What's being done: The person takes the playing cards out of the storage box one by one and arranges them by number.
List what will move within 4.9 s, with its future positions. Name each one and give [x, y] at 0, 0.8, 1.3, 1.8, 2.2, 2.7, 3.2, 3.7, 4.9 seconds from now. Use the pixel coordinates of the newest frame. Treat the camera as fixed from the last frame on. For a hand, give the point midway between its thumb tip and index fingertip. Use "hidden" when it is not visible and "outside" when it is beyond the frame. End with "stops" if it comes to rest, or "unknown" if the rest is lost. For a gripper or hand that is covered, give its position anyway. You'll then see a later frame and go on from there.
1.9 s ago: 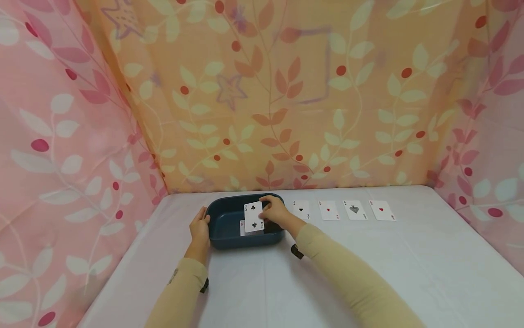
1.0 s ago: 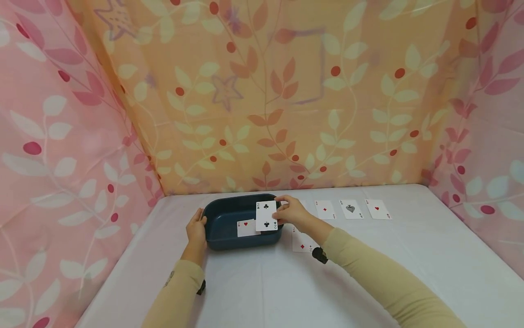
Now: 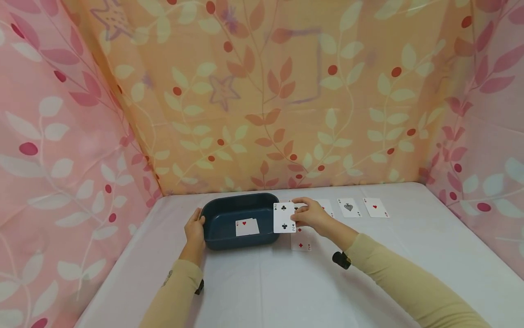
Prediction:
two of clubs playing card: [284, 218] [303, 222] [313, 225] [323, 228] [330, 232] [333, 239] stops
right hand: [291, 211] [309, 214] [320, 218] [329, 221] [337, 225] [342, 231] [346, 231] [319, 217] [255, 216]

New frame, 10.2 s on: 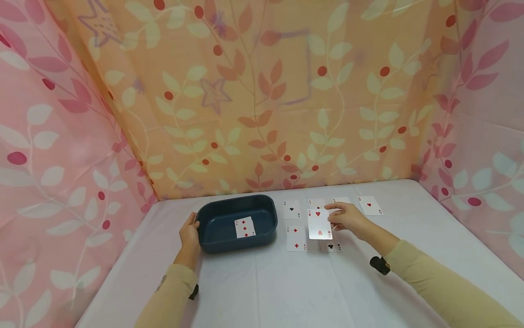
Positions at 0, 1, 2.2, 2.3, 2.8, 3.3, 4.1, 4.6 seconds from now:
two of hearts playing card: [319, 224] [337, 226] [352, 234] [353, 234] [359, 236] stops
right hand: [326, 215] [342, 217] [360, 224] [362, 225] [369, 226] [359, 222] [305, 207] [284, 207]

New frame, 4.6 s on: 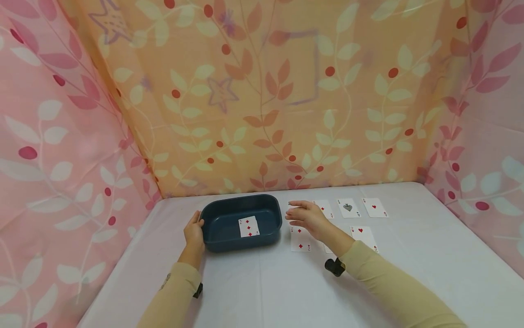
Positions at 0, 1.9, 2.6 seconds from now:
right hand: [289, 208] [252, 228] unknown

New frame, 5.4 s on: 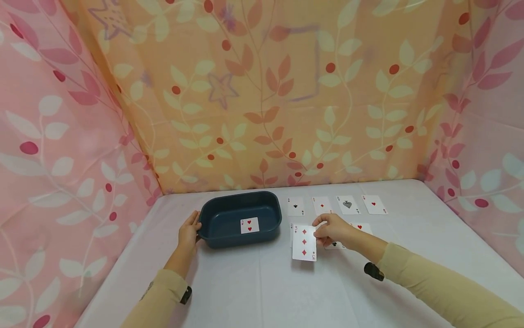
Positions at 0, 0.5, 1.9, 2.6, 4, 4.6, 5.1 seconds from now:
three of diamonds playing card: [305, 242] [305, 254] [303, 271] stops
right hand: [312, 233] [312, 243] [308, 247] [271, 215] [252, 226] [249, 226] [248, 221]

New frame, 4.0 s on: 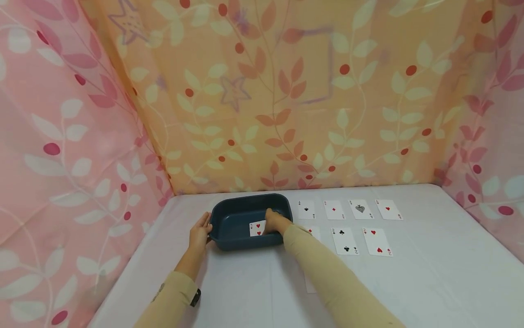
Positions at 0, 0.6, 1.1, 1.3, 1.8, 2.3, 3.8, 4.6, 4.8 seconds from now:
three of hearts playing card: [258, 229] [255, 229] [254, 226] [254, 222] [269, 217] [285, 216] [327, 230] [342, 250] [348, 255]
right hand: [262, 229] [259, 229] [258, 223] [259, 216] [275, 209] [292, 208] [335, 221] [350, 241] [355, 247]

